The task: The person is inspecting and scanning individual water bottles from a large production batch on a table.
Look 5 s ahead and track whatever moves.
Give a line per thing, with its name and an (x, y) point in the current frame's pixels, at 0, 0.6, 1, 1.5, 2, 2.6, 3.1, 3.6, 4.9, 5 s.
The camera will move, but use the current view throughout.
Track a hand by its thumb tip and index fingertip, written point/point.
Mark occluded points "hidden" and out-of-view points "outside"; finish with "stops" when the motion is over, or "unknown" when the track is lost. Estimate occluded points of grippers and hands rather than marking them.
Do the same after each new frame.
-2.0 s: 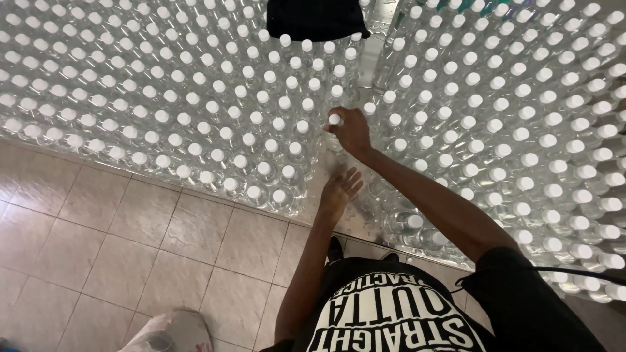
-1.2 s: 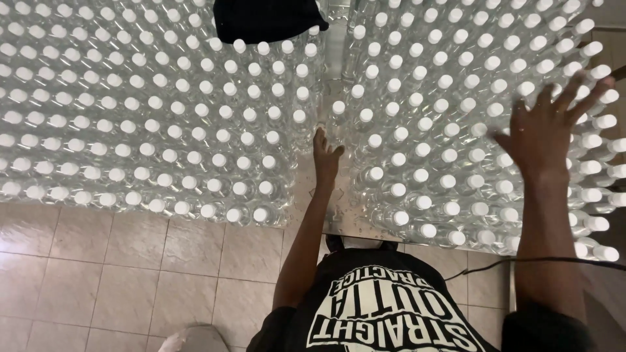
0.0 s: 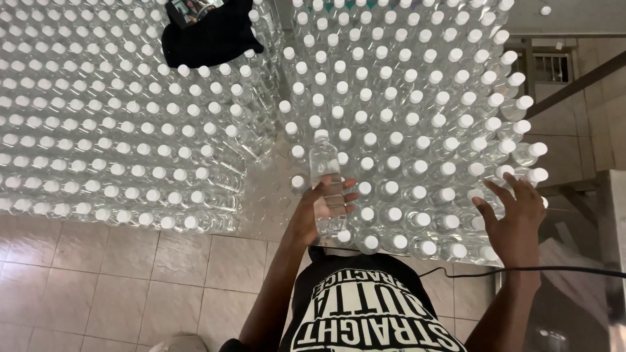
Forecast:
clear water bottle with white cap: (327, 179) (363, 182) (367, 190) (377, 212) (374, 208) (374, 212) (375, 222) (374, 228) (320, 205) (313, 201)
left hand: (328, 179)/(343, 174) (371, 187)/(376, 182) (377, 196)/(381, 186) (376, 240)/(388, 209) (380, 231)/(380, 204) (385, 235)/(381, 212) (372, 235)/(393, 233) (371, 237)/(389, 237) (309, 225)/(297, 197) (295, 222)/(287, 196)
right hand: (477, 202)/(487, 185) (488, 217)/(497, 200) (460, 208)/(466, 191) (421, 165)/(404, 142) (405, 164)/(395, 145) (410, 168)/(402, 152) (419, 169)/(400, 153) (424, 176)/(399, 155) (350, 161)/(339, 154) (340, 161)/(330, 154)

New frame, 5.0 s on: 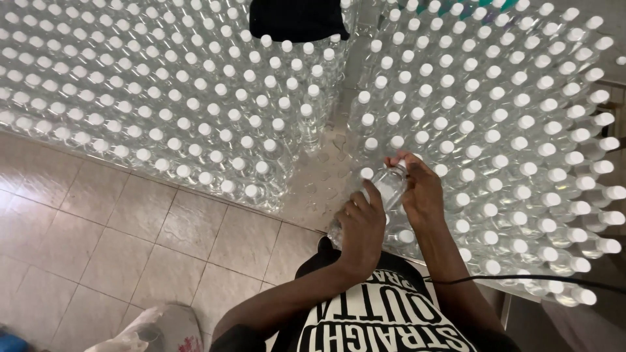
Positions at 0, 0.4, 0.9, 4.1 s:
clear water bottle with white cap: (381, 196) (332, 175) (309, 154) (331, 171)
left hand: (362, 212)/(362, 185) (338, 195)/(315, 166) (314, 179)/(315, 172) outside
right hand: (413, 162)/(402, 153) (338, 153)/(336, 139) (299, 142)/(301, 133) (564, 327)/(579, 305)

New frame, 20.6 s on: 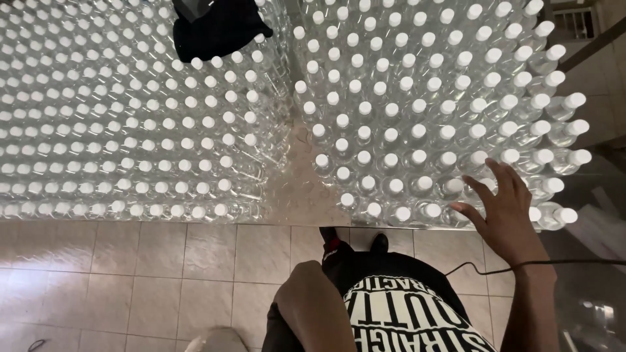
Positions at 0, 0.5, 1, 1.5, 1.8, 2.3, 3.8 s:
clear water bottle with white cap: (322, 171) (322, 171) (318, 174) (291, 194) (349, 176) (404, 177) (395, 180)
left hand: (570, 329)/(571, 303) (314, 257)/(311, 243) (276, 243)/(272, 229) (310, 224)/(287, 174) (353, 207)/(364, 171) (410, 173)/(416, 173) (399, 195)/(397, 177)
right hand: (458, 209)/(464, 182) (367, 196)/(367, 169) (319, 175)/(321, 158) (299, 192)/(308, 176) (357, 142)/(355, 132) (438, 129)/(418, 129) (440, 121)/(432, 102)

